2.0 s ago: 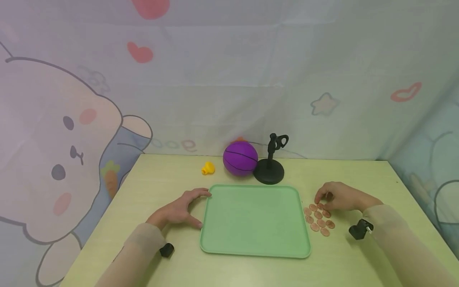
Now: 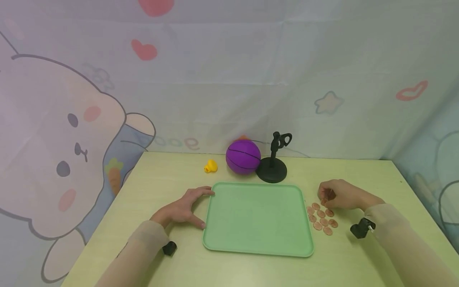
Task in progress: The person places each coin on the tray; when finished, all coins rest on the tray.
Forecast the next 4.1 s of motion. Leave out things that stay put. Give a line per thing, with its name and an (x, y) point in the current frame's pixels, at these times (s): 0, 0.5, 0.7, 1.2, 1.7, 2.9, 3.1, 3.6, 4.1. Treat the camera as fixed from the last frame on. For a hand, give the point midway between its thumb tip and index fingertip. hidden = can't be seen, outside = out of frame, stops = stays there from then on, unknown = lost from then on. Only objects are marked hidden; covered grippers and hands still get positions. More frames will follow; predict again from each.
copper coin: (323, 203) (323, 199) (320, 198) (302, 198) (273, 198) (244, 197) stops
right hand: (316, 199) (311, 196) (309, 196) (294, 196) (267, 196) (240, 195) (239, 194) (240, 192) (259, 195)

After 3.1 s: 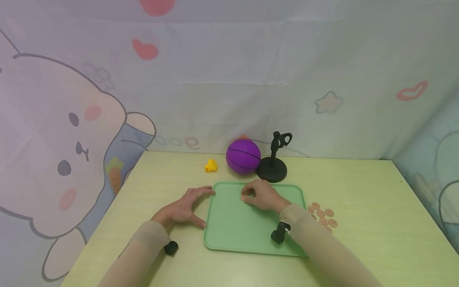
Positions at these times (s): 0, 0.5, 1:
right hand: (239, 194) (240, 191) (259, 194)

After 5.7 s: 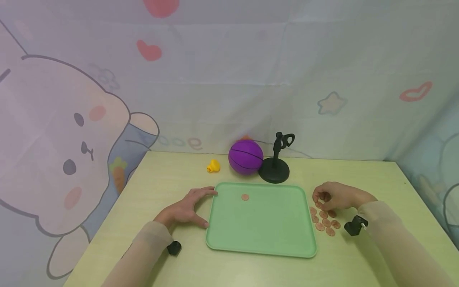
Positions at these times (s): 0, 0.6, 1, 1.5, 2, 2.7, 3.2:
copper coin: (319, 204) (319, 204) (319, 204) (319, 203) (320, 202) (311, 194) (290, 191)
right hand: (312, 202) (312, 201) (313, 201) (313, 201) (311, 201) (303, 192) (283, 189)

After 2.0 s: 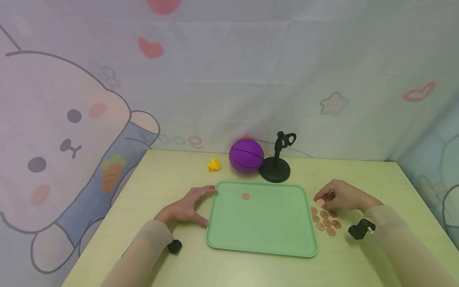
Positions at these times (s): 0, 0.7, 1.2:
copper coin: (321, 202) (312, 194) (291, 191)
right hand: (312, 200) (304, 191) (284, 189)

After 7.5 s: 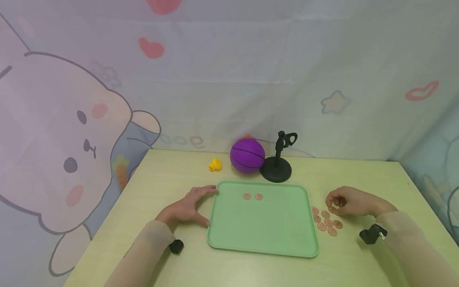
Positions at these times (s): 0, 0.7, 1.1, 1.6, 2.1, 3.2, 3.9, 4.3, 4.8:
copper coin: (333, 210) (332, 210) (332, 210) (332, 210) (332, 209) (330, 207) (330, 207) (327, 205) (308, 195)
right hand: (323, 206) (323, 206) (323, 205) (323, 206) (323, 205) (320, 205) (320, 206) (317, 203) (300, 193)

